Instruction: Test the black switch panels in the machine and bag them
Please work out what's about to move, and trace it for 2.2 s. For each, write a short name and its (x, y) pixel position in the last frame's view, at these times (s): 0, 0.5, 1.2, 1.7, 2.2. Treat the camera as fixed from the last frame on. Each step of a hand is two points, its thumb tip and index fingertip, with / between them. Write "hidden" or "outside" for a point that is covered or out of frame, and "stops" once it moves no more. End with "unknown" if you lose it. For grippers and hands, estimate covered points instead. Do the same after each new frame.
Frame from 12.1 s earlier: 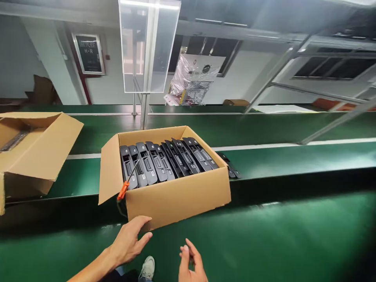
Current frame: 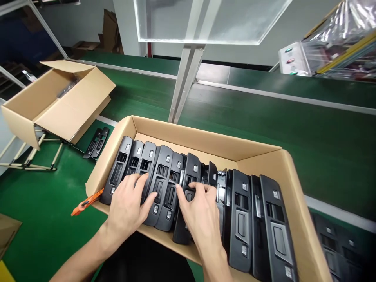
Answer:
black switch panel: (188, 196) (196, 197) (196, 197) hidden hidden
black switch panel: (132, 167) (132, 171) (138, 179) (141, 227) (142, 229)
left hand: (153, 189)/(149, 174) (127, 166)/(125, 161) (132, 172)/(132, 174) (139, 193)/(150, 205) (137, 199)/(147, 211)
right hand: (180, 183)/(188, 184) (186, 186)/(195, 182) (190, 188)/(197, 185) (191, 188)/(195, 186) unknown

